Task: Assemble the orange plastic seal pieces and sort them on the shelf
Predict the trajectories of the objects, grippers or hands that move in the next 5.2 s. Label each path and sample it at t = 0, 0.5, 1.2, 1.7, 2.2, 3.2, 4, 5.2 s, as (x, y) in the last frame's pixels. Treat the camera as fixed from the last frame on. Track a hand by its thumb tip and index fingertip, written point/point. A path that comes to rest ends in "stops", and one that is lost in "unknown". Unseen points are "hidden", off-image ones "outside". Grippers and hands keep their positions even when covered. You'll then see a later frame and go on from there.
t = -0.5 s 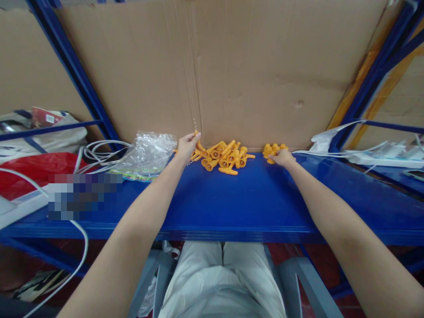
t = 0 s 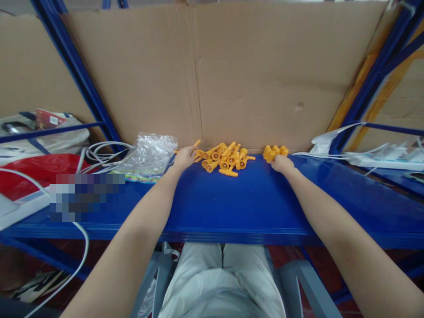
orange T-handle corkscrew: hidden hidden hidden hidden (212, 147) (219, 124) (217, 144) (226, 154)
orange plastic cap: hidden hidden hidden hidden (206, 150) (224, 133) (231, 150) (234, 156)
left hand: (195, 152)/(198, 150) (201, 162)/(201, 158) (195, 153)/(199, 152) (204, 157)/(209, 151) (208, 151)/(207, 149) (221, 131)/(220, 129) (220, 151)/(226, 149) (226, 159)/(229, 159)
right hand: (270, 161)/(272, 158) (266, 162)/(264, 155) (264, 165)/(263, 156) (263, 165)/(262, 159) (257, 157)/(256, 158) (243, 136)/(236, 139) (230, 146)/(232, 151) (234, 160)/(231, 158)

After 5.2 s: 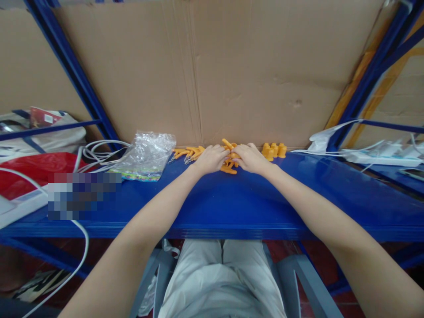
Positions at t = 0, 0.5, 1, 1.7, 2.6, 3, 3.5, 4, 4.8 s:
orange T-handle corkscrew: (225, 152) (224, 153) (223, 154) (223, 154) (202, 140) (194, 140) (193, 142) (186, 144) (183, 150)
orange plastic cap: (233, 154) (233, 151) (232, 154) (232, 153) (268, 143) (262, 144) (261, 144) (258, 148) (259, 148)
left hand: (225, 157)/(228, 157) (228, 154)/(230, 154) (224, 157)/(223, 159) (223, 155)/(221, 155) (201, 143)/(201, 143) (193, 146)/(196, 143) (190, 145)/(192, 146) (188, 146)/(192, 145) (193, 157)/(192, 154)
right hand: (233, 157)/(230, 155) (233, 151)/(229, 152) (233, 157)/(231, 156) (235, 156)/(231, 153) (263, 144)/(263, 139) (259, 146)/(259, 143) (258, 144)/(258, 141) (257, 146)/(257, 147) (257, 141)/(252, 142)

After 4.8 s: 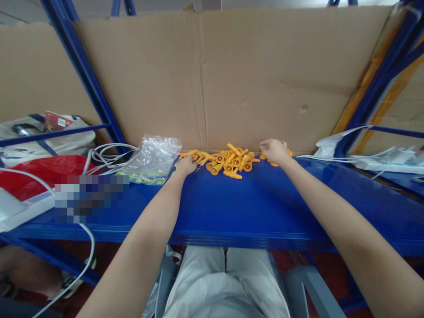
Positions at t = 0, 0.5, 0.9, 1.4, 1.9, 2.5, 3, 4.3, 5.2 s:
orange T-handle corkscrew: hidden hidden hidden (234, 154) (231, 144) (227, 151) (222, 153) (199, 143) (196, 143)
orange plastic cap: hidden hidden hidden (242, 153) (245, 154) (243, 153) (251, 151) (284, 162) (281, 160)
left hand: (197, 161)/(197, 158) (193, 160)/(192, 159) (198, 151)/(199, 147) (236, 158)/(236, 153) (230, 149)/(230, 142) (227, 158)/(225, 145) (221, 157)/(217, 147) (198, 150)/(196, 149) (197, 149)/(195, 149)
right hand: (262, 147)/(256, 147) (247, 163)/(237, 160) (249, 160)/(246, 160) (241, 154)/(235, 152) (240, 156)/(238, 152) (245, 155)/(238, 151) (253, 153)/(245, 150) (282, 159)/(281, 156) (280, 163)/(285, 154)

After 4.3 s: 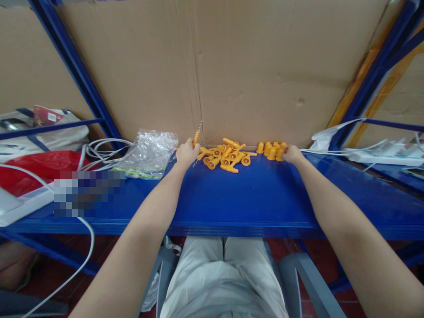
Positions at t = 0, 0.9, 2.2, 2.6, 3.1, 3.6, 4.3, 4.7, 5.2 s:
orange T-handle corkscrew: (196, 137) (193, 138) (190, 140) (191, 140) (194, 146) (193, 148) (193, 148) hidden hidden
orange T-handle corkscrew: hidden hidden hidden hidden hidden hidden hidden (240, 153) (237, 136)
orange plastic cap: (246, 160) (246, 160) (246, 160) (246, 160) (246, 160) (246, 160) (246, 160) (251, 152) (253, 139)
left hand: (195, 144)/(193, 144) (194, 144)/(191, 143) (193, 148)/(195, 140) (195, 148)/(196, 141) (199, 154)/(198, 149) (199, 155)/(196, 151) (201, 156)/(200, 150) (200, 150)/(201, 142) (220, 149)/(227, 133)
right hand: (278, 153)/(277, 150) (276, 157)/(281, 148) (275, 157)/(281, 152) (275, 157)/(280, 152) (274, 155)/(281, 148) (260, 146)/(258, 140) (245, 161)/(243, 161) (255, 151)/(250, 154) (258, 138)/(256, 136)

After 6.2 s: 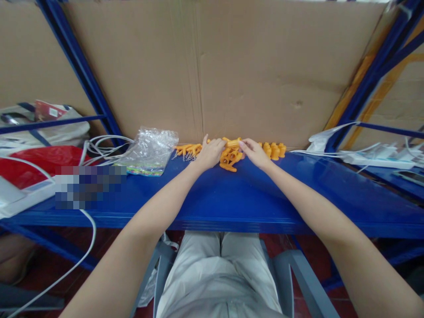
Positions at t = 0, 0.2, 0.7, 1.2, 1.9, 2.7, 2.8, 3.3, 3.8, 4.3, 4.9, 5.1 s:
orange T-handle corkscrew: (224, 143) (224, 144) (224, 149) (225, 152) (226, 156) (218, 150) (215, 148) (206, 141) (204, 137) (199, 137) (193, 142) (193, 143)
orange plastic cap: (234, 144) (234, 145) (234, 148) (235, 151) (236, 157) (253, 145) (263, 139) (291, 144) (287, 149) (284, 154) stops
left hand: (221, 147)/(226, 147) (221, 148)/(227, 148) (221, 152)/(224, 154) (225, 155)/(225, 157) (226, 158)/(224, 160) (219, 150)/(216, 152) (215, 147)/(213, 150) (204, 145)/(206, 147) (201, 144)/(204, 141) (202, 150)/(201, 141) (200, 152)/(198, 146) (200, 154)/(197, 147)
right hand: (235, 141)/(237, 147) (234, 142)/(239, 147) (233, 152)/(236, 150) (235, 148)/(239, 151) (234, 160)/(232, 156) (253, 148)/(251, 143) (261, 142)/(261, 135) (286, 147)/(289, 143) unknown

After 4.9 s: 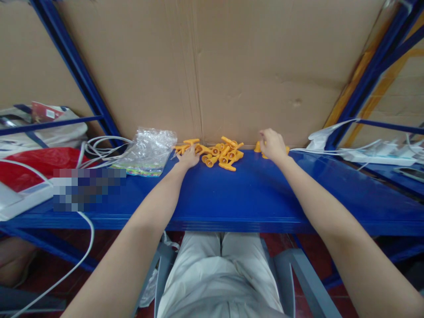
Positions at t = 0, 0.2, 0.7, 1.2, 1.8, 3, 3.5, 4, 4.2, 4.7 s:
orange T-handle corkscrew: hidden hidden hidden hidden (230, 145) (226, 154) (226, 155) (225, 153) (224, 156) (196, 135)
orange plastic cap: hidden hidden hidden (241, 152) (238, 145) (235, 153) (235, 154) (235, 151) (241, 147) (270, 143)
orange corkscrew with cap: (227, 166) (227, 166) (229, 166) (235, 168) stops
left hand: (199, 152)/(197, 146) (199, 153)/(196, 146) (200, 153)/(196, 147) (204, 148)/(206, 140) (224, 152)/(232, 142) (230, 156)/(229, 159) (233, 158)/(229, 161) (234, 154)/(229, 158) (231, 151)/(225, 158) (202, 136)/(200, 137)
right hand: (262, 140)/(256, 134) (240, 156)/(231, 149) (236, 161)/(229, 156) (243, 158)/(238, 154) (243, 148)/(235, 146) (235, 154)/(233, 151) (233, 159)/(231, 156) (235, 150)/(231, 152) (244, 146)/(237, 147) (266, 145)/(270, 146)

